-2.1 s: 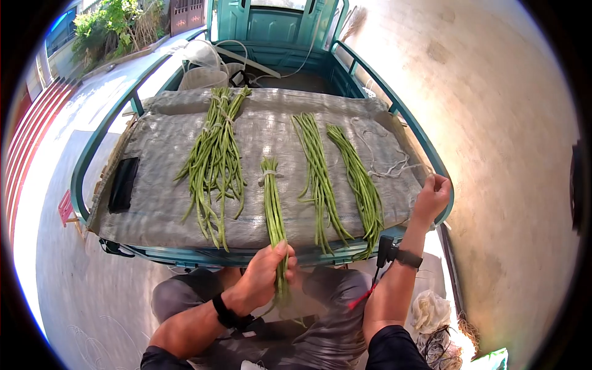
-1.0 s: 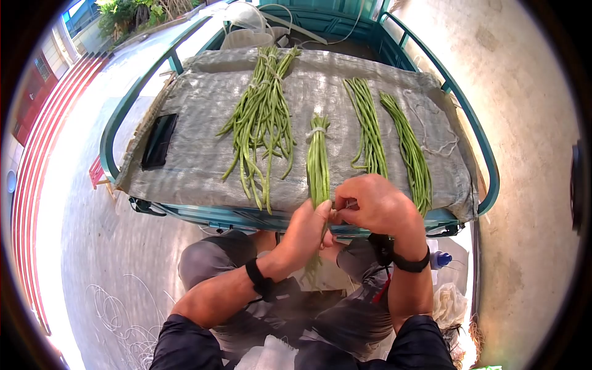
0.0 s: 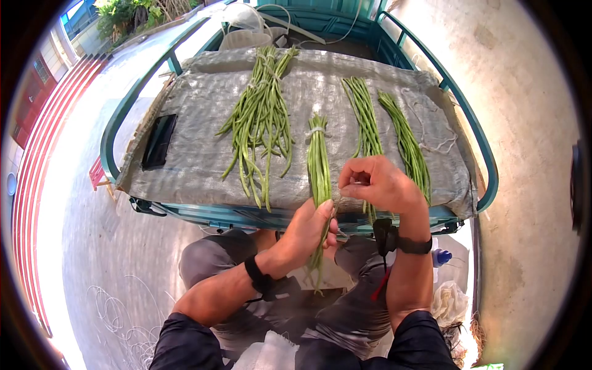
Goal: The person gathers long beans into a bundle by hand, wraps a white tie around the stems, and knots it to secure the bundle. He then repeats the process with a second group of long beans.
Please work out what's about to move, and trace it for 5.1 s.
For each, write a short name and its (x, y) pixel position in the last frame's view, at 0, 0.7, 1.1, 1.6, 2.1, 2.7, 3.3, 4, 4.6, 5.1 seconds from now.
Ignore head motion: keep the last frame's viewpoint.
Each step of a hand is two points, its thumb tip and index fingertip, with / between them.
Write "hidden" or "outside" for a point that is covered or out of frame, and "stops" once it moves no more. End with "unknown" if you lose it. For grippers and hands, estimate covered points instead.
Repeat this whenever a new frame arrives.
bundle of green long beans: (320, 182) (325, 194) (325, 193) (312, 179) (317, 180) (317, 178) (322, 177) (333, 168) (338, 168) (341, 165)
white tie string: (335, 207) (308, 187) (302, 187) (314, 185) (319, 186) (320, 180) (325, 191) (335, 187) stops
left hand: (330, 200)/(335, 214) (335, 205)/(342, 222) (321, 194)/(337, 217) (302, 171)/(331, 195) (306, 171)/(334, 197) (304, 162)/(334, 186) (314, 173)/(337, 197) (327, 191)/(341, 182) (324, 184)/(333, 174) (326, 187)/(337, 174)
right hand: (345, 193)/(347, 187) (296, 173)/(298, 169) (291, 158)/(283, 139) (316, 174)/(303, 171) (317, 187)/(309, 190) (309, 177)/(285, 168) (341, 188)/(339, 191) (350, 187)/(344, 182) (344, 192)/(347, 187) (343, 196)/(345, 190)

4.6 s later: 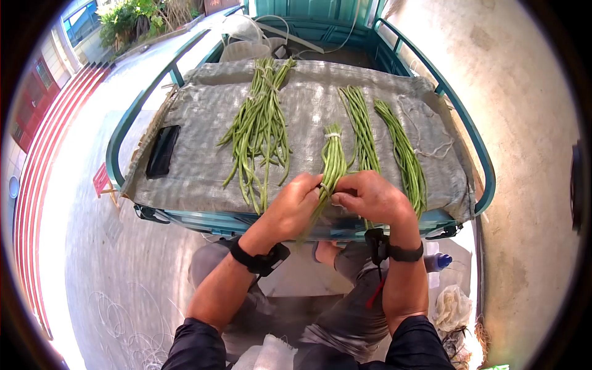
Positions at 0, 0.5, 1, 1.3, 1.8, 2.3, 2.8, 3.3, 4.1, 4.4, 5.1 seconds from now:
white tie string: (327, 192) (329, 190) (328, 194) (327, 192) (332, 201) (330, 190) (322, 188) (314, 191) hidden hidden (322, 185)
left hand: (319, 191)/(327, 181) (320, 193)/(331, 181) (320, 195)/(322, 186) (324, 193)/(316, 186) (330, 200)/(320, 193) (331, 195)/(324, 192) (320, 186)/(310, 188) (308, 187)/(302, 177) (333, 182)/(318, 173) (336, 175)/(325, 170) (316, 190)/(318, 185)
right hand: (338, 198)/(341, 193) (337, 202)/(340, 196) (336, 202)/(339, 197) (332, 200)/(336, 195) (342, 199)/(345, 197) (333, 182)/(332, 189) (323, 196)/(325, 191) (322, 193)/(325, 198) (320, 199)/(322, 191) (318, 196)/(317, 190) (322, 185)/(320, 197)

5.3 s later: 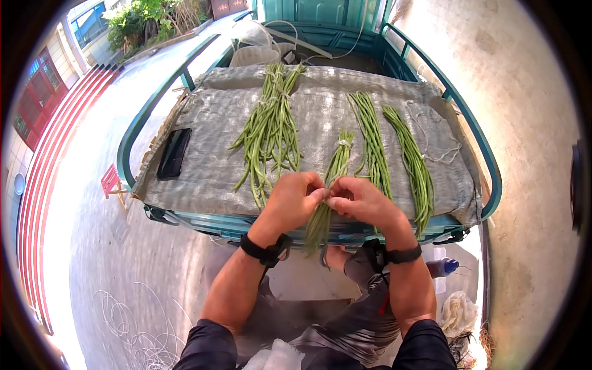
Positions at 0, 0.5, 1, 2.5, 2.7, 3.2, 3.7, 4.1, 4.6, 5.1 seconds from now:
bundle of green long beans: (335, 174) (331, 170) (330, 170) (335, 175) (334, 176) (333, 179) (334, 179) (336, 174) (336, 172) (308, 155)
white tie string: (327, 193) (320, 190) (320, 190) (326, 195) (325, 198) (324, 201) (326, 204) (330, 206) (330, 204) (321, 213)
left hand: (324, 191)/(320, 191) (319, 187)/(313, 189) (318, 191)/(312, 192) (326, 191)/(322, 198) (322, 189)/(317, 193) (321, 185)/(312, 184) (318, 182)/(313, 183) (326, 186)/(318, 184) (318, 175)/(312, 171) (318, 160)/(328, 155)
right hand: (330, 199)/(334, 202) (329, 194)/(332, 187) (326, 191)/(325, 184) (329, 197)/(336, 199) (331, 201)/(339, 202) (336, 214)/(342, 210) (335, 213)/(343, 215) (333, 178)/(351, 172) (332, 174)/(350, 158) (322, 189)/(322, 158)

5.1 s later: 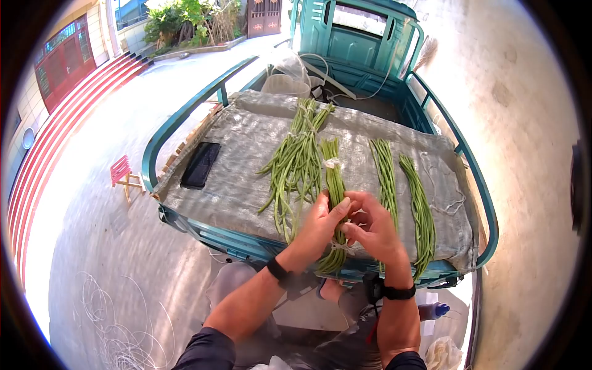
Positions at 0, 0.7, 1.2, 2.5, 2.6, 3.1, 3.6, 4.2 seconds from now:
bundle of green long beans: (337, 194) (381, 225) (390, 232) (388, 233) (393, 231) (397, 224) (361, 229) (310, 221)
white tie string: (339, 246) hidden hidden (362, 261) (362, 254) (364, 254) hidden hidden
left hand: (346, 200)/(353, 196) (379, 247)/(375, 216) (388, 264)/(384, 245) (368, 231)/(383, 251) (375, 255)/(379, 259) (374, 266)/(375, 257) (360, 249)/(361, 213) (313, 233)/(314, 207)
right hand: (344, 225)/(347, 198) (377, 221)/(378, 208) (402, 218)/(402, 200) (423, 188)/(413, 193) (425, 188)/(415, 193) (424, 190)/(416, 195) (359, 209)/(365, 203) (344, 220)/(352, 199)

